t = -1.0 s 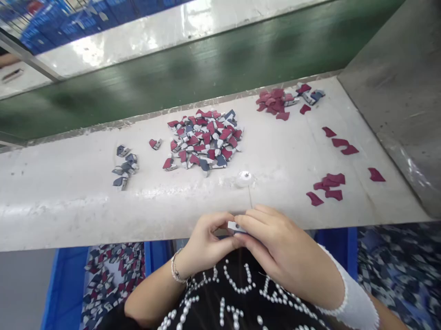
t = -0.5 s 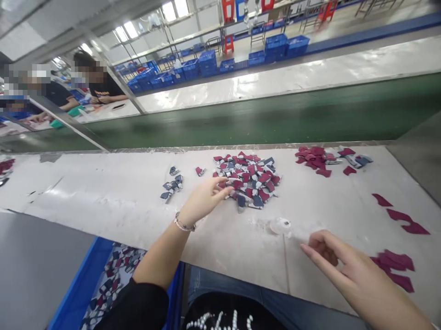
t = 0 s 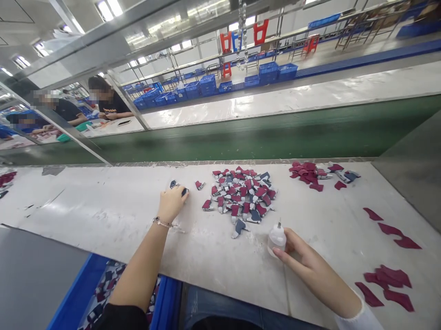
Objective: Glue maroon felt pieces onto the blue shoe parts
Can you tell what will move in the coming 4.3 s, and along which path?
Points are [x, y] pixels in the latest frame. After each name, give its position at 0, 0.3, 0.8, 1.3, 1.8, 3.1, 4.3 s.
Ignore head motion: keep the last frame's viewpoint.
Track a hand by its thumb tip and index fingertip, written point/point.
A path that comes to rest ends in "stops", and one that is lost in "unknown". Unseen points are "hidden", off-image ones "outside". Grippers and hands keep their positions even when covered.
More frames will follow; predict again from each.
clear plastic glue bottle: [277, 240] [315, 275] [348, 293] [344, 290] [383, 321] [349, 312] outside
blue and grey shoe part: [185, 192] [218, 221] [252, 251] [267, 252] [271, 260] [260, 269] [271, 292]
left hand: [188, 193]/[188, 191] [223, 223]/[228, 210] [251, 255]/[259, 243] [270, 261]/[270, 245] [280, 285]/[273, 254] [276, 287]/[263, 266] [287, 312]/[275, 287]
right hand: [273, 243]/[268, 234] [311, 274]/[302, 259] [345, 279]/[332, 285] [333, 301]/[309, 267] [335, 314]/[354, 307] [314, 306]/[314, 278] [293, 311]/[322, 325]

